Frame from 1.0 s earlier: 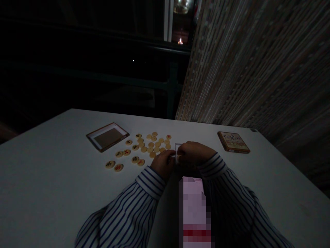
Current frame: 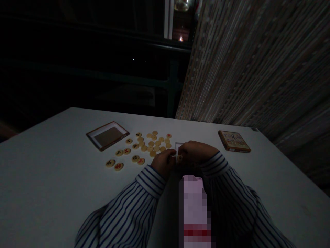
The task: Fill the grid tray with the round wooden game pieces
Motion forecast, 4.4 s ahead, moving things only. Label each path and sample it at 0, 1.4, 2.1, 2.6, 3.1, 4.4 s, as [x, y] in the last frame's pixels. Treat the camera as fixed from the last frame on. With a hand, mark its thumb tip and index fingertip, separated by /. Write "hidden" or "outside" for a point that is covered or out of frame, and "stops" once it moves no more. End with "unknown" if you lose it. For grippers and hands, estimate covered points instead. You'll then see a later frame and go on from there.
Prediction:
left hand: [173, 157]/[177, 154] [174, 158]/[177, 154] [174, 159]/[177, 154] [174, 158]/[178, 154] [173, 158]/[177, 154] [170, 149]/[170, 145]
right hand: [185, 157]/[179, 156] [184, 159]/[179, 157] [184, 158]/[180, 157] [185, 158]/[181, 157] [188, 154]/[182, 153] [188, 143]/[184, 140]

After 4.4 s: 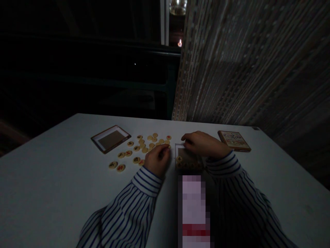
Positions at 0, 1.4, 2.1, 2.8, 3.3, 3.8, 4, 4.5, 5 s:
left hand: [169, 150]/[169, 146] [122, 145]/[122, 142] [112, 145]/[111, 142] [113, 147]/[113, 145] [114, 147]/[114, 146] [113, 147]/[114, 146] [113, 147]/[113, 145] [112, 147]/[112, 145] [108, 147]/[109, 146]
right hand: [186, 144]/[182, 141] [179, 141]/[173, 139] [162, 136]/[158, 133] [169, 141]/[164, 138] [171, 142]/[165, 137] [172, 141]/[165, 137] [171, 140]/[165, 136] stops

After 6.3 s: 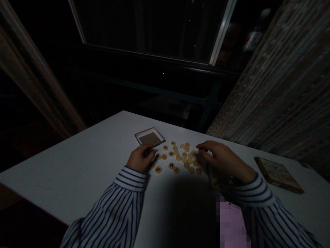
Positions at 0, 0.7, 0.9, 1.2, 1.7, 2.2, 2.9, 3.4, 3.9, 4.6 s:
round wooden game piece with black character: [158, 157] [158, 157] [158, 157] [157, 158] [158, 157] [158, 153] [162, 150] [170, 153] [186, 154] [202, 158]
left hand: [155, 151]/[154, 147] [159, 158]/[158, 151] [159, 158]/[159, 152] [159, 159]/[160, 152] [158, 158]/[160, 152] [160, 154]/[159, 147] [163, 153]/[161, 144] [172, 156]/[170, 148] [188, 158]/[188, 149] [204, 162]/[205, 153]
right hand: [202, 152]/[195, 148] [171, 153]/[168, 152] [167, 153]/[167, 155] [167, 153]/[166, 156] [168, 153]/[168, 155] [173, 152]/[170, 153] [185, 152]/[181, 151] [200, 154]/[194, 152] [214, 157]/[206, 154] [223, 159]/[217, 157]

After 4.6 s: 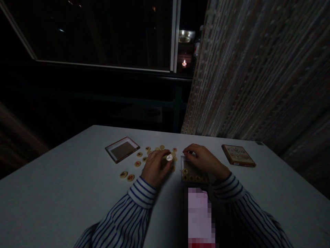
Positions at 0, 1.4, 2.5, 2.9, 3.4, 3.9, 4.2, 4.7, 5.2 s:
round wooden game piece with black character: [169, 158] [184, 160] stops
left hand: [170, 160]/[170, 152] [183, 163]/[182, 152] [183, 163]/[181, 158] [184, 162]/[181, 159] stops
right hand: [186, 154]/[182, 154] [187, 155]/[186, 157] [186, 157]/[183, 156] [187, 157]/[183, 156] [187, 159]/[181, 157] [187, 161]/[182, 158] stops

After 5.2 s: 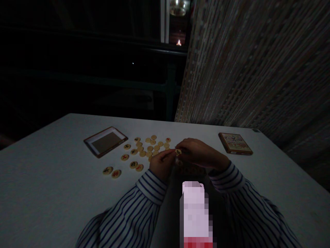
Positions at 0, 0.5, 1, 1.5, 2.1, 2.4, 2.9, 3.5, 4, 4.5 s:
round wooden game piece with black character: [178, 152] [181, 153] [185, 155] [186, 159] [187, 161] [187, 162] [186, 162] [186, 163] [185, 163] hidden
left hand: [177, 154]/[177, 151] [175, 157]/[177, 153] [176, 162]/[179, 155] stops
right hand: [179, 155]/[176, 152] [183, 155]/[180, 153] [187, 156]/[185, 156] [189, 160]/[187, 159] [189, 163]/[188, 162] [189, 163]/[188, 162] [192, 163]/[189, 162] [191, 164]/[189, 164] [192, 165]/[189, 164] [187, 163]/[183, 162]

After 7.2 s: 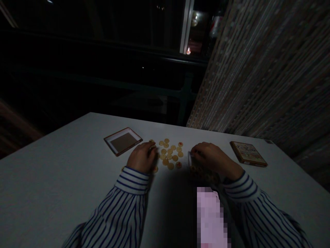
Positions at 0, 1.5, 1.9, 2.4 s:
left hand: [154, 149]/[155, 144] [164, 161]/[166, 154] [168, 160]/[169, 153] [160, 156]/[161, 150]
right hand: [196, 153]/[192, 154] [170, 161]/[169, 158] [169, 156]/[169, 156] [170, 159]/[170, 156]

